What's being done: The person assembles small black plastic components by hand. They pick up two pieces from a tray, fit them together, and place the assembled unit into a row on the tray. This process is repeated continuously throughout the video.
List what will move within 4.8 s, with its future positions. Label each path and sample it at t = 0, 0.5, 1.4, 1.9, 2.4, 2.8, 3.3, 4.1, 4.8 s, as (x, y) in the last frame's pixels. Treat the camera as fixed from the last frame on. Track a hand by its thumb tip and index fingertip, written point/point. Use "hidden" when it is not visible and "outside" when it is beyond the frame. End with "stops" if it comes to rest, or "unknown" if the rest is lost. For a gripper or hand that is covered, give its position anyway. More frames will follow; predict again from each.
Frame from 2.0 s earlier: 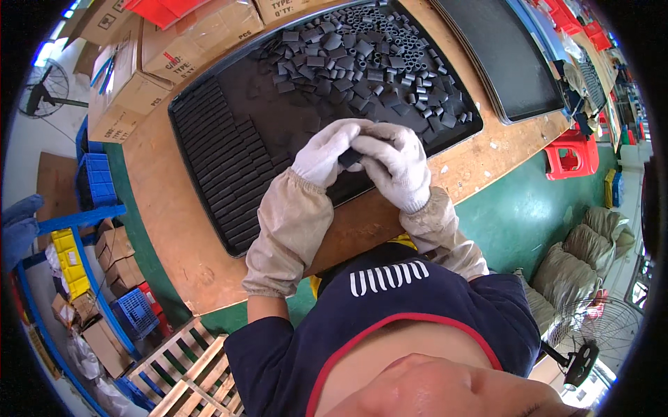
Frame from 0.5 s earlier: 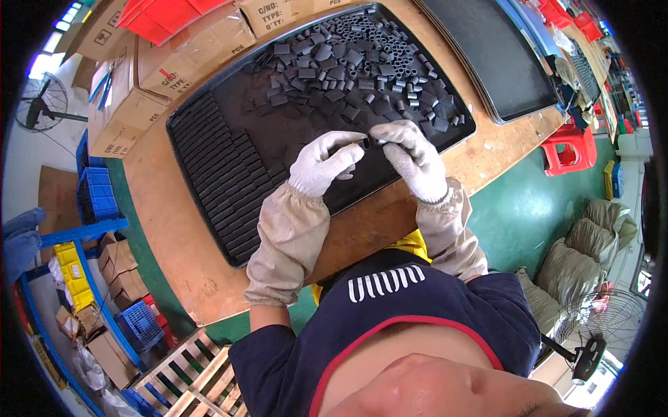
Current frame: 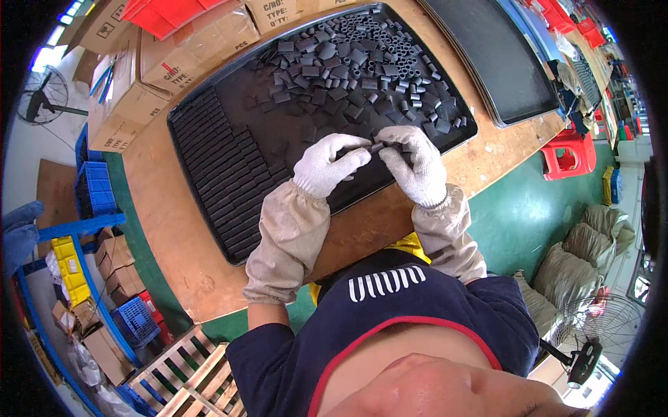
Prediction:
small black plastic piece: hidden hidden hidden (342, 158) (372, 151) (369, 149) (368, 141) (367, 146) hidden
left hand: (365, 156)/(365, 147) (364, 152)/(363, 146) (352, 139)/(357, 130) (323, 120)/(358, 124) (363, 151)/(372, 149) (359, 148)/(366, 149) (357, 144)/(361, 141) (360, 148)/(362, 144) (317, 119)/(330, 110)
right hand: (385, 151)/(385, 137) (380, 154)/(383, 145) (379, 172)/(368, 159) (376, 167)/(372, 157) (377, 155)/(377, 145) (411, 127)/(414, 115) (418, 119)/(423, 107) (373, 157)/(375, 144) (366, 177)/(352, 165)

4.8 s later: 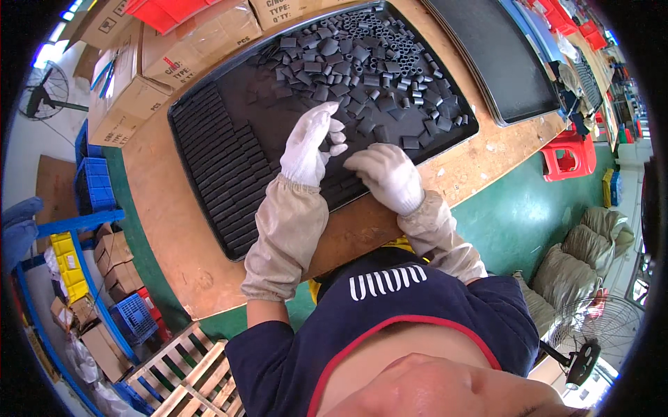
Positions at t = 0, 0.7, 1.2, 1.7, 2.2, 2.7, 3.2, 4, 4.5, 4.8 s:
small black plastic piece: hidden (348, 151) (368, 146) (364, 152) (374, 156) (375, 153) (374, 154) (372, 147) (363, 147) (366, 145)
small black plastic piece: hidden hidden hidden hidden hidden hidden hidden (437, 120) (380, 146) (379, 149)
left hand: (318, 115)/(331, 106) (327, 116)/(361, 115) (355, 140)/(369, 128) (351, 137)/(365, 131) (369, 158)/(376, 145) (370, 161)/(373, 147) (366, 159)/(375, 150) (366, 154)/(368, 144) stops
right hand: (367, 173)/(352, 161) (361, 160)/(357, 133) (374, 150)/(373, 137) (386, 145)/(386, 137) (380, 161)/(376, 147) (378, 160)/(377, 145) (384, 158)/(377, 146) (432, 117)/(438, 112) (391, 147)/(391, 140) (382, 153)/(382, 143)

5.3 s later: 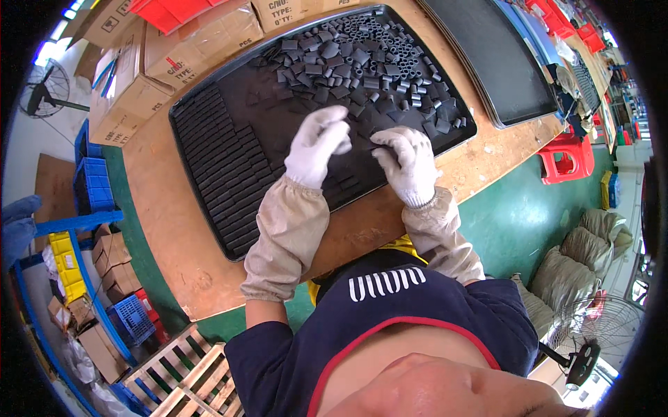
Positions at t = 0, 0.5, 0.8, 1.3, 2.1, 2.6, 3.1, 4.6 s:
small black plastic piece: hidden (325, 119) (346, 131) (347, 126) (367, 146) (371, 147) (371, 144) (275, 143)
left hand: (344, 131)/(342, 115) (330, 124)/(331, 107) (338, 128)/(347, 113) (349, 134)/(356, 113) (352, 141)/(366, 137) (367, 151)/(370, 144) (368, 151)/(367, 141) (274, 152)/(268, 139)
right hand: (376, 154)/(375, 140) (370, 164)/(353, 153) (435, 123)/(438, 110) (443, 124)/(449, 113) (385, 140)/(385, 131) (382, 149)/(380, 136) (382, 149)/(378, 134) (301, 144)/(285, 136)

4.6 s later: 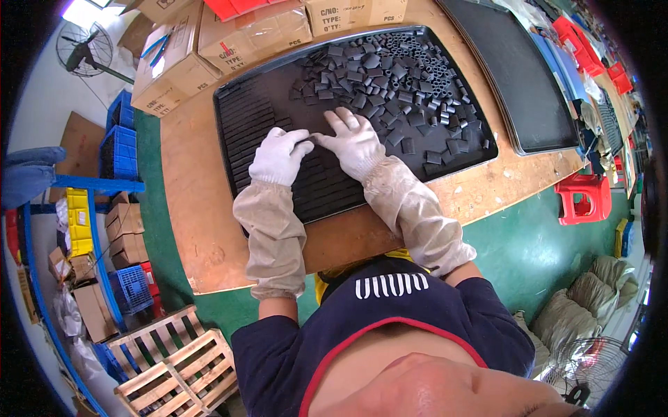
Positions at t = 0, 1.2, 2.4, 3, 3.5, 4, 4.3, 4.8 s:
small black plastic piece: hidden hidden (349, 146) (358, 140) (353, 142) (283, 122) (284, 121) hidden
left hand: (308, 146)/(304, 134) (332, 133)/(327, 106) (364, 154)/(360, 135) (360, 152)/(357, 137) (363, 150)/(360, 138) (324, 156)/(321, 143) (319, 162)/(322, 154) (363, 165)/(362, 147)
right hand: (334, 143)/(320, 134) (408, 114)/(406, 103) (375, 142)/(369, 138) (375, 142)/(371, 130) (371, 146)/(370, 138) (392, 118)/(387, 108) (394, 117)/(388, 107) (428, 95)/(426, 87)

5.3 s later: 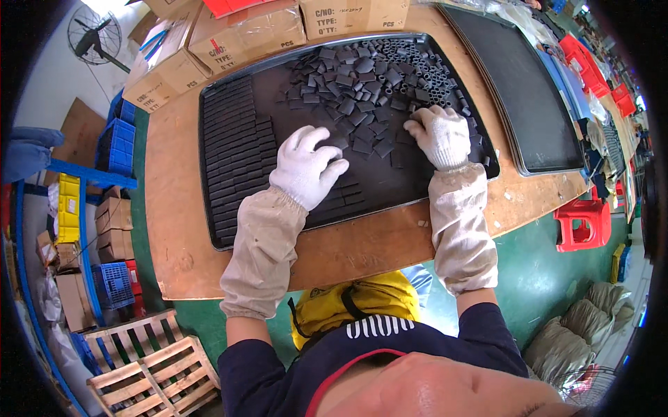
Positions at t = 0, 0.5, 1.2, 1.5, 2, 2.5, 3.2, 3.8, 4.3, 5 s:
small black plastic piece: hidden (355, 141) (359, 144) (346, 153) (346, 156) (340, 155) (266, 128) hidden hidden hidden
small black plastic piece: hidden hidden hidden hidden hidden hidden hidden hidden (319, 139) (331, 153)
left hand: (342, 165)/(337, 152) (342, 162)/(345, 150) (337, 155)/(333, 129) (348, 171)/(344, 151) (340, 171)/(339, 151) (340, 163)/(338, 147) (276, 150)/(283, 139) (335, 171)/(335, 152) (317, 146)/(316, 135) (336, 157)/(332, 144)
right hand: (410, 124)/(418, 120) (365, 147)/(365, 132) (368, 147)/(362, 139) (360, 159)/(352, 154) (358, 158)/(360, 150) (352, 161)/(352, 148) (371, 138)/(368, 123) (418, 105)/(418, 95) (417, 120)/(417, 106) (365, 151)/(360, 140)

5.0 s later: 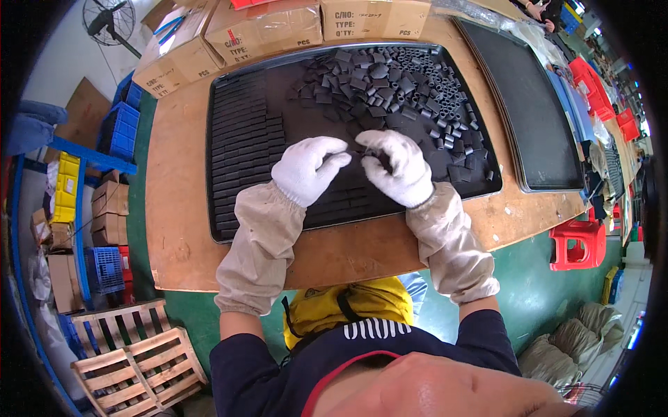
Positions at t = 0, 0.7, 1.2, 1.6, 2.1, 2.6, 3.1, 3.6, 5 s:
small black plastic piece: hidden hidden hidden hidden hidden hidden hidden (356, 165) (362, 153)
left hand: (343, 159)/(341, 145) (348, 165)/(345, 153) (347, 166)/(345, 152) (349, 167)/(345, 153) (336, 174)/(337, 160) (326, 169)/(344, 166) (338, 165)/(348, 152) (356, 178)/(365, 138) (345, 163)/(342, 147)

